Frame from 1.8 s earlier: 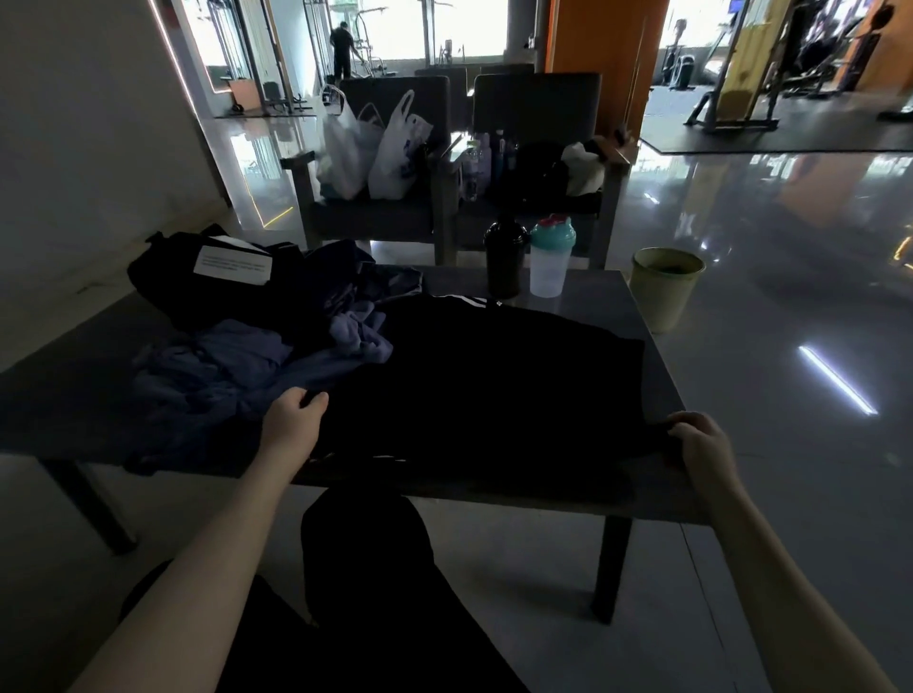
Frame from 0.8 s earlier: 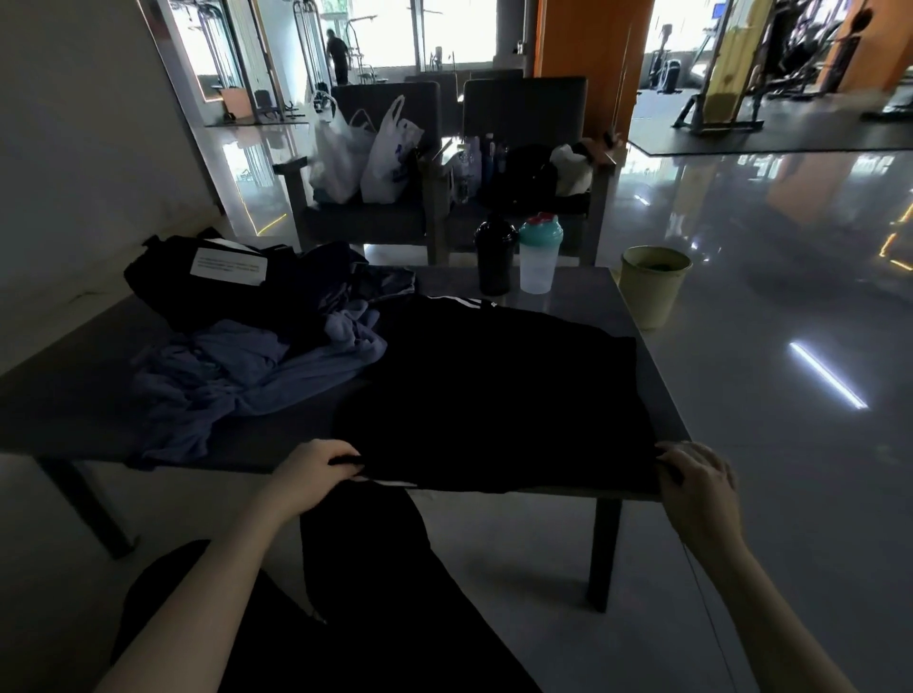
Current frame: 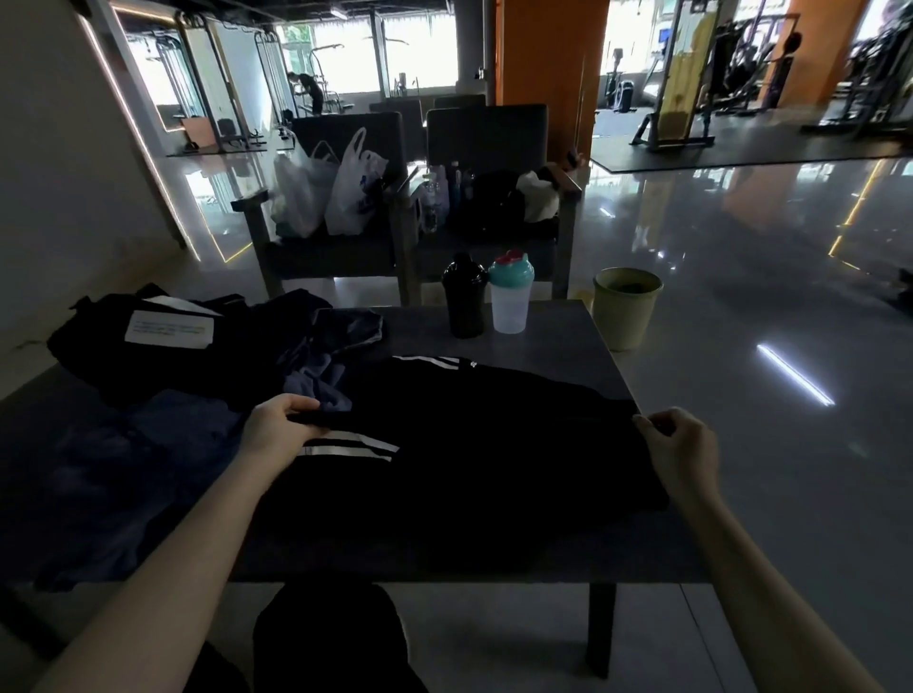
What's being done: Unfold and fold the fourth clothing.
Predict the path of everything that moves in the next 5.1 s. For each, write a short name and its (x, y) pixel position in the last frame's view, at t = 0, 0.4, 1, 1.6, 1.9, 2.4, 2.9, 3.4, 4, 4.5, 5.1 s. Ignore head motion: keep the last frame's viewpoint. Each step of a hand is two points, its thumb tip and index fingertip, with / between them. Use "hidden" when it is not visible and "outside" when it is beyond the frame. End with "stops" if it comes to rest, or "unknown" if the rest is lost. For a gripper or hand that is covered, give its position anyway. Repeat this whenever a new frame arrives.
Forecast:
black shorts with white stripes: (478, 443) (481, 421) (500, 410) (498, 415) (494, 415) (486, 439) (494, 453) (505, 453) (509, 463) (510, 457) (442, 455)
left hand: (326, 428)/(319, 406) (361, 369)/(356, 376) (399, 328)/(396, 332) (420, 383)/(400, 370) (410, 396)/(395, 380) (393, 422)/(372, 403) (428, 425)/(410, 400) (474, 427)/(464, 404) (495, 459)/(485, 433) (459, 459)/(449, 432) (417, 418)/(443, 429)
right hand: (639, 414)/(642, 426) (599, 399)/(621, 405) (634, 401)/(639, 406) (600, 399)/(611, 382) (562, 407)/(582, 396) (561, 428)/(575, 402) (562, 431)/(580, 401) (617, 431)/(655, 421) (617, 463)/(632, 482) (627, 435)/(629, 442) (459, 399)/(481, 400)

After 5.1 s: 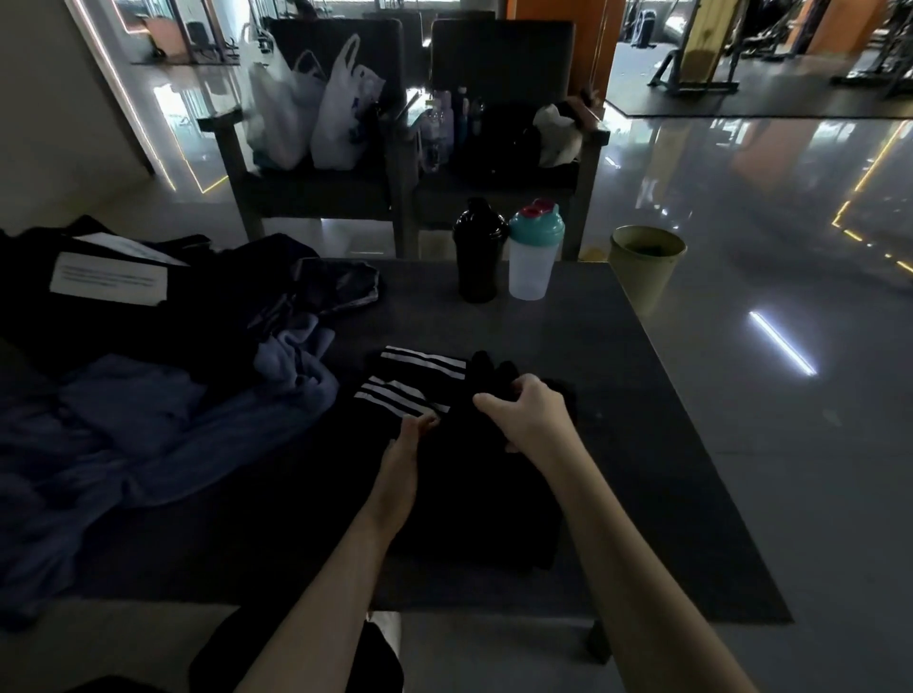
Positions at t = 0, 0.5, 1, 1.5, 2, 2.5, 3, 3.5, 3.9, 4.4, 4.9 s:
black shorts with white stripes: (454, 457) (465, 452) (501, 460) (516, 499) (526, 496) (520, 461) (515, 456) (517, 450) (528, 451) (522, 463) (520, 463)
left hand: (424, 411)/(456, 423) (469, 462)/(472, 430) (512, 573)/(486, 483) (470, 551)/(478, 543) (451, 575)/(447, 518) (438, 429)/(450, 426) (429, 414)/(427, 434) (436, 402)/(428, 416) (503, 421)/(496, 389) (496, 435)/(492, 417) (478, 428)/(468, 404)
right hand: (479, 391)/(504, 390) (507, 452)/(533, 413) (542, 517)/(581, 498) (606, 601)/(576, 530) (607, 495)/(599, 475) (593, 436)/(590, 430) (579, 449)/(590, 416) (589, 426)/(594, 405) (546, 426)/(559, 388) (520, 442)/(523, 408) (505, 447)/(510, 414)

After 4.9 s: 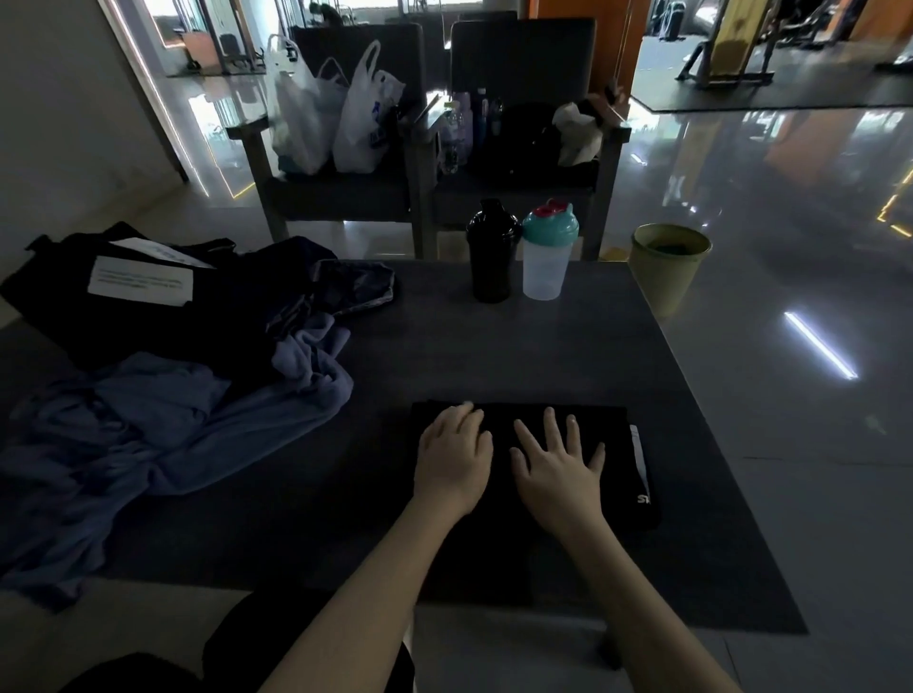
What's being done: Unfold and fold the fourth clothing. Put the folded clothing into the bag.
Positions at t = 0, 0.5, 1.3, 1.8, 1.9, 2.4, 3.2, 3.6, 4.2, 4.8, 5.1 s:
black shorts with white stripes: (528, 462) (523, 466) (528, 469) (526, 462) (521, 452) (483, 436) (472, 465) (475, 453) (463, 462) (340, 440) (232, 362)
left hand: (486, 427)/(477, 403) (450, 432)/(408, 446) (490, 463)/(424, 412) (488, 459)/(494, 434) (493, 465)/(495, 431) (484, 478)/(489, 477) (402, 460)/(403, 433) (441, 464)/(422, 448) (450, 447)/(438, 443) (320, 409)/(319, 416) (146, 345)/(179, 371)
right hand: (513, 446)/(519, 413) (492, 455)/(518, 420) (596, 467)/(655, 465) (592, 458)/(596, 461) (588, 437)/(589, 442) (521, 426)/(521, 386) (422, 516)/(450, 471) (454, 525)/(443, 462) (454, 519)/(473, 430) (362, 439)/(368, 434) (279, 364)/(289, 367)

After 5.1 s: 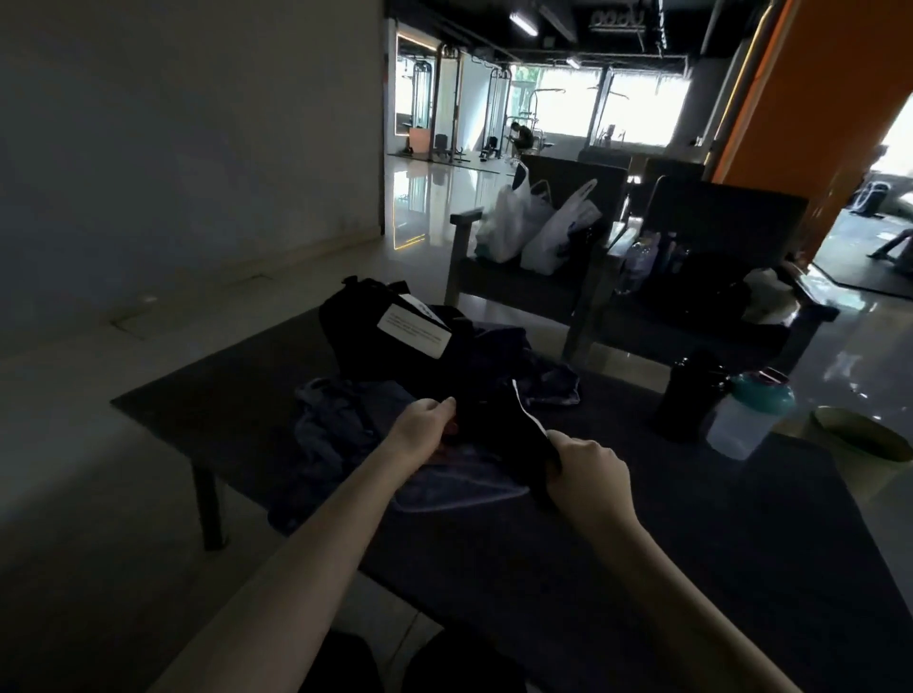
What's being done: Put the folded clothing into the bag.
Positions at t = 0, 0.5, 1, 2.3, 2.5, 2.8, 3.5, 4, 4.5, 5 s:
black shorts with white stripes: (509, 429) (440, 290) (415, 339) (419, 290) (413, 267) (392, 243) (409, 287) (414, 294) stops
black duffel bag with white labels: (399, 340) (400, 334) (384, 340) (402, 336) (398, 326) (402, 305) (400, 298) (411, 319) stops
left hand: (456, 394)/(462, 419) (380, 326)/(386, 326) (380, 345)/(386, 327) (385, 310)/(391, 303) (402, 288)/(393, 289) (415, 249)/(415, 256) (409, 249)/(407, 255) (392, 298)/(402, 295) (370, 382)/(376, 381) (393, 338)/(392, 349)
right hand: (550, 445)/(548, 449) (472, 302)/(469, 306) (444, 370)/(437, 350) (440, 336)/(435, 318) (430, 309)/(435, 294) (421, 272)/(422, 278) (404, 333)/(407, 317) (387, 356)/(402, 346) (388, 424)/(407, 416) (428, 363)/(437, 358)

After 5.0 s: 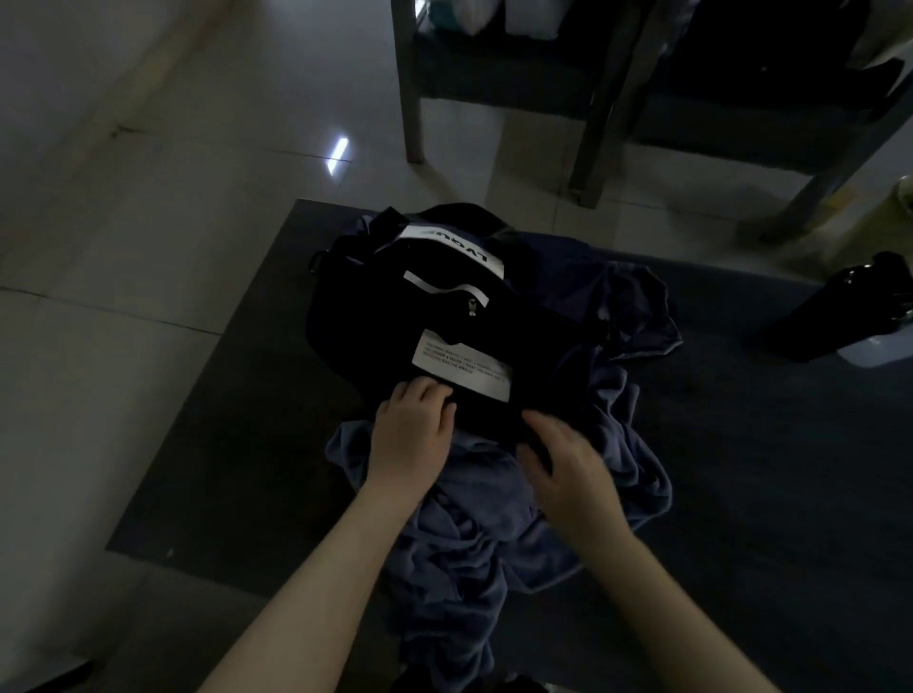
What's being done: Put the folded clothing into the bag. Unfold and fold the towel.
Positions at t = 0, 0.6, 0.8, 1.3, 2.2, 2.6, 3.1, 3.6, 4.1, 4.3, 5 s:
black shorts with white stripes: (449, 300) (444, 302) (447, 293) (430, 298) (454, 302) stops
small blue-grey towel: (478, 500) (478, 500) (478, 500) (478, 500) (466, 497) (476, 495) (539, 542) (810, 591) outside outside (834, 530)
left hand: (450, 403)/(445, 398) (393, 371)/(388, 360) (382, 380)/(383, 371) (411, 366)/(415, 345) (424, 483)/(422, 473) (434, 475)/(433, 486) (584, 463)/(578, 498) (633, 475)/(660, 469) outside outside (787, 475)/(757, 452)
right hand: (523, 444)/(524, 413) (471, 351)/(466, 311) (466, 341)/(471, 311) (452, 357)/(445, 309) (491, 505)/(481, 479) (500, 527)/(501, 468) (568, 562)/(550, 525) outside outside outside outside

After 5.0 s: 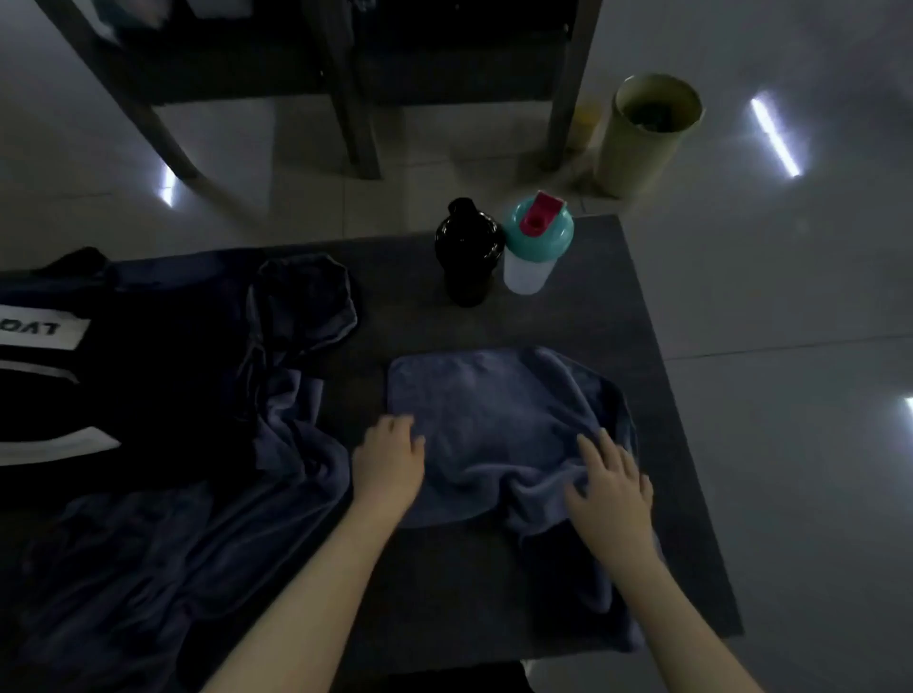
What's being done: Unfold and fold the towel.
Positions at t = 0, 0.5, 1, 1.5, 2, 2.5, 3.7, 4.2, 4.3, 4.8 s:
small blue-grey towel: (514, 450) (538, 438) (523, 446) (521, 445) (525, 478) (530, 515) outside outside outside (509, 528)
left hand: (418, 430)/(409, 411) (427, 389)/(424, 352) (424, 390)/(421, 353) (532, 598)/(496, 582) (459, 510)/(462, 507) (527, 626)/(514, 596) outside outside (432, 684)/(430, 681) (419, 487)/(414, 476)
right hand: (569, 474)/(585, 430) (562, 540)/(573, 499) (584, 553)/(580, 545) (589, 566)/(580, 530) (616, 596)/(602, 554) (591, 561)/(602, 523) outside outside (693, 678)/(667, 678) (586, 486)/(584, 472)

